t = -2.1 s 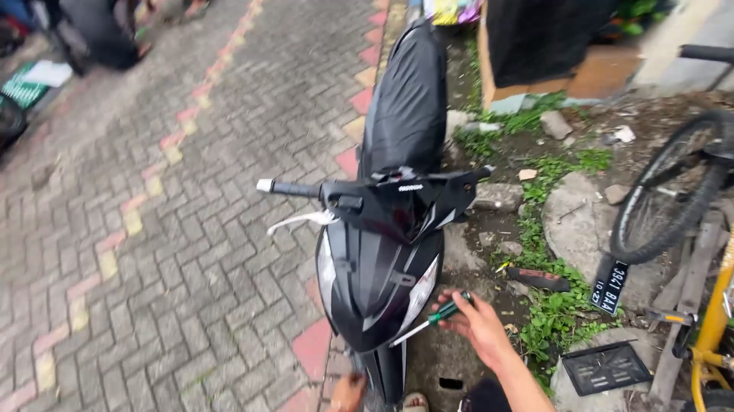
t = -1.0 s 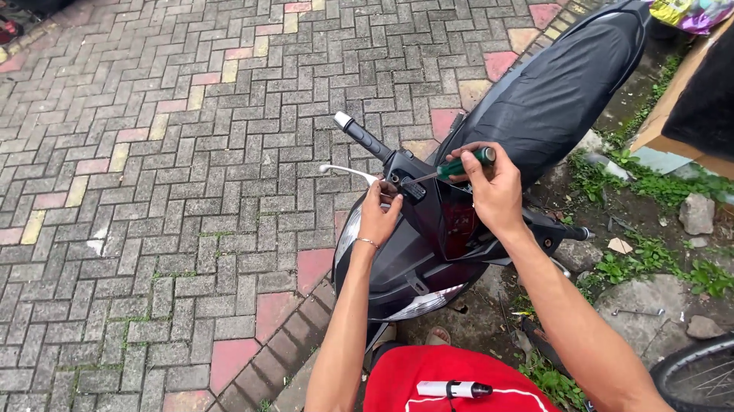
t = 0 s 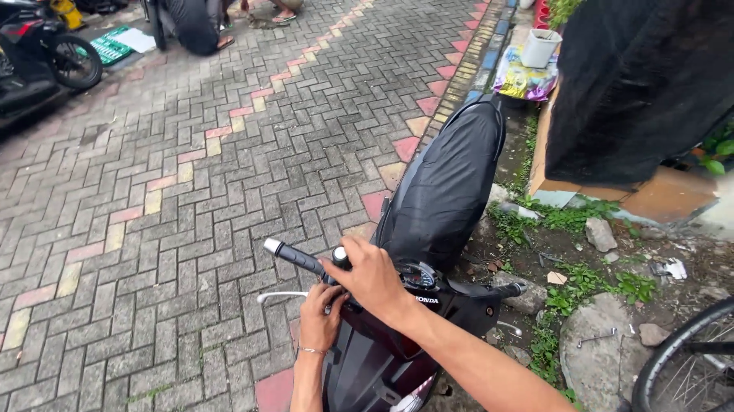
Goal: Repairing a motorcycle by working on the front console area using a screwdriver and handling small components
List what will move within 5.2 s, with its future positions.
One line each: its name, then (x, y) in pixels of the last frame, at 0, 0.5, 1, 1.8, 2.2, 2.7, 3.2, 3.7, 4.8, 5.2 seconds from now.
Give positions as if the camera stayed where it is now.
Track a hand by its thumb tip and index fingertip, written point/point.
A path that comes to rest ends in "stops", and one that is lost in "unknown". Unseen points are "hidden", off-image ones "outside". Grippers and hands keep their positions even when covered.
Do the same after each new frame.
green-handled screwdriver: (342, 261) (336, 262) (343, 262) (336, 276) (335, 281) (333, 279) (330, 277) (333, 277) (330, 282) (332, 283)
right hand: (322, 260)/(349, 261) (321, 257)/(334, 256) (324, 259)/(325, 234) (332, 237)/(331, 256) (336, 236)/(333, 260) (326, 244)/(330, 269) (321, 257)/(326, 245) (334, 264)/(319, 246) (330, 264)/(313, 247) (325, 265)/(316, 249)

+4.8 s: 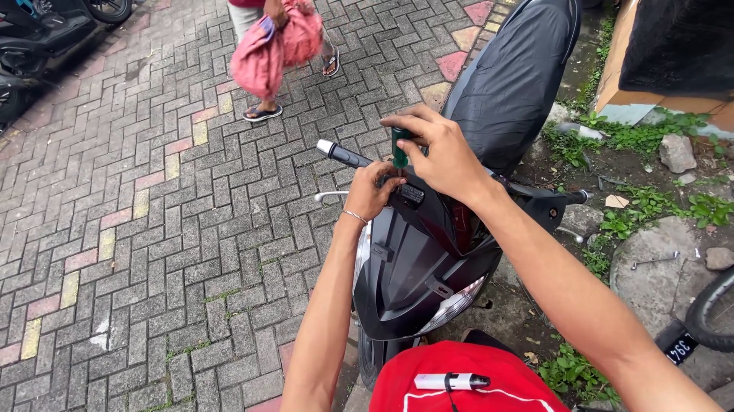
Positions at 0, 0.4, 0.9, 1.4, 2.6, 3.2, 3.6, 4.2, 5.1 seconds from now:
left hand: (405, 179)/(399, 176) (410, 182)/(401, 179) (409, 186)/(398, 180) (400, 189)/(398, 178) (374, 214)/(379, 208) (377, 213)/(382, 209) (370, 212)/(380, 209) (400, 200)/(392, 189) (406, 199)/(398, 189)
right hand: (400, 139)/(382, 119) (394, 142)/(384, 123) (390, 147)/(384, 131) (394, 147)/(381, 135) (409, 143)/(404, 116) (408, 150)/(400, 124) (410, 149)/(399, 119) (398, 152)/(392, 124) (409, 149)/(408, 122)

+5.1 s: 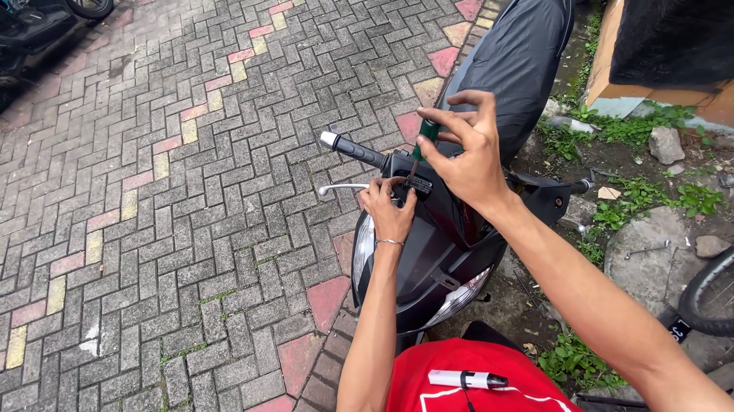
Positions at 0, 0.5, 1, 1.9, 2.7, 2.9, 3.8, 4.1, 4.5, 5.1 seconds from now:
left hand: (413, 192)/(404, 181) (415, 186)/(407, 175) (411, 174)/(413, 171) (423, 170)/(411, 167) (418, 170)/(413, 171) (416, 169)/(418, 171) (414, 168)/(420, 171) (419, 173)/(416, 171) (417, 173)/(414, 170) (418, 168)/(417, 162)
right hand: (423, 137)/(423, 108) (412, 135)/(414, 117) (413, 137)/(415, 112) (418, 132)/(408, 99) (415, 134)/(407, 98) (410, 136)/(405, 105) (413, 135)/(415, 100) (414, 135)/(420, 112) (404, 144)/(401, 109) (418, 132)/(408, 98)

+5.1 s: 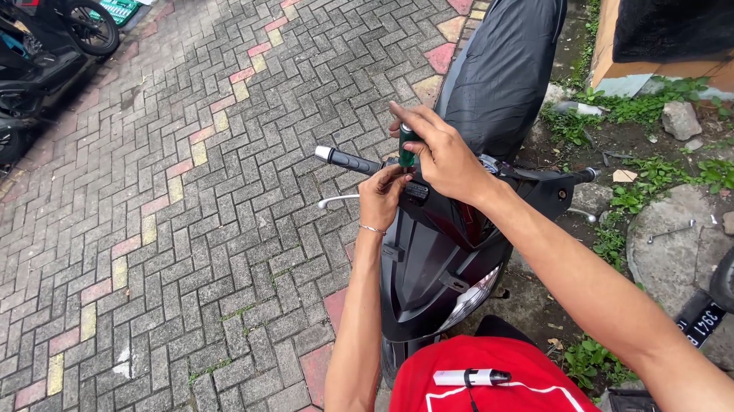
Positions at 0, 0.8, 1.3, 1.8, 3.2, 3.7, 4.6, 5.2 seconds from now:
left hand: (411, 174)/(409, 169) (411, 177)/(407, 174) (412, 176)/(409, 175) (413, 177)/(404, 179) (407, 173)/(408, 172) (409, 173)/(401, 177) (412, 182)/(407, 183) (418, 180)/(407, 183)
right hand: (401, 143)/(387, 110) (400, 143)/(376, 117) (408, 144)/(378, 128) (403, 149)/(381, 130) (389, 145)/(385, 117) (400, 141)/(377, 121) (398, 145)/(384, 140) (406, 132)/(398, 112)

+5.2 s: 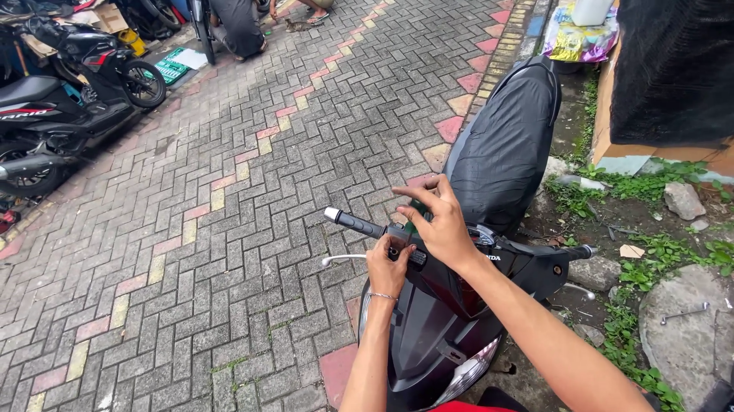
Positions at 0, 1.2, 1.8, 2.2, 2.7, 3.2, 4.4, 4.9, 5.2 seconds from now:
green-handled screwdriver: (412, 223) (394, 223) (393, 217) (394, 222) (394, 224) (404, 224) (415, 222) (427, 215) (429, 216)
left hand: (415, 245)/(404, 248) (408, 238)/(404, 238) (405, 237)/(404, 239) (408, 240)/(398, 237) (403, 245)/(403, 239) (411, 244)/(406, 241) (405, 261)/(401, 249) (404, 257)/(401, 253) (406, 254)/(397, 253)
right hand: (402, 205)/(394, 188) (389, 216)/(383, 185) (382, 218)/(380, 187) (388, 210)/(374, 186) (393, 213)/(372, 190) (396, 207)/(382, 194) (425, 204)/(406, 181) (443, 196)/(427, 176) (442, 196)/(426, 177)

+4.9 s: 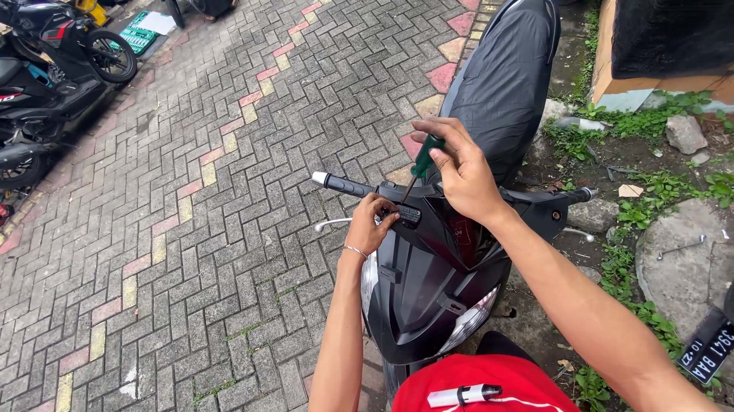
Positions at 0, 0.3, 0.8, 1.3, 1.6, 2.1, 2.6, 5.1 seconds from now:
green-handled screwdriver: (419, 169) (420, 171) (424, 175) (466, 241) (449, 251) (459, 261) (488, 291) outside
small metal screw: hidden hidden hidden (375, 213) (394, 217) (413, 226) (459, 259) hidden
left hand: (399, 216)/(396, 212) (401, 213)/(391, 213) (400, 209)/(394, 209) (377, 215)/(371, 208) (388, 219)/(387, 215) (384, 232)/(395, 217) (407, 340)/(415, 333) unknown
right hand: (434, 147)/(415, 126) (433, 148)/(414, 128) (439, 147)/(420, 126) (428, 192)/(416, 195) (401, 222)/(397, 207) (412, 226)/(413, 223) (452, 266)/(459, 257) outside

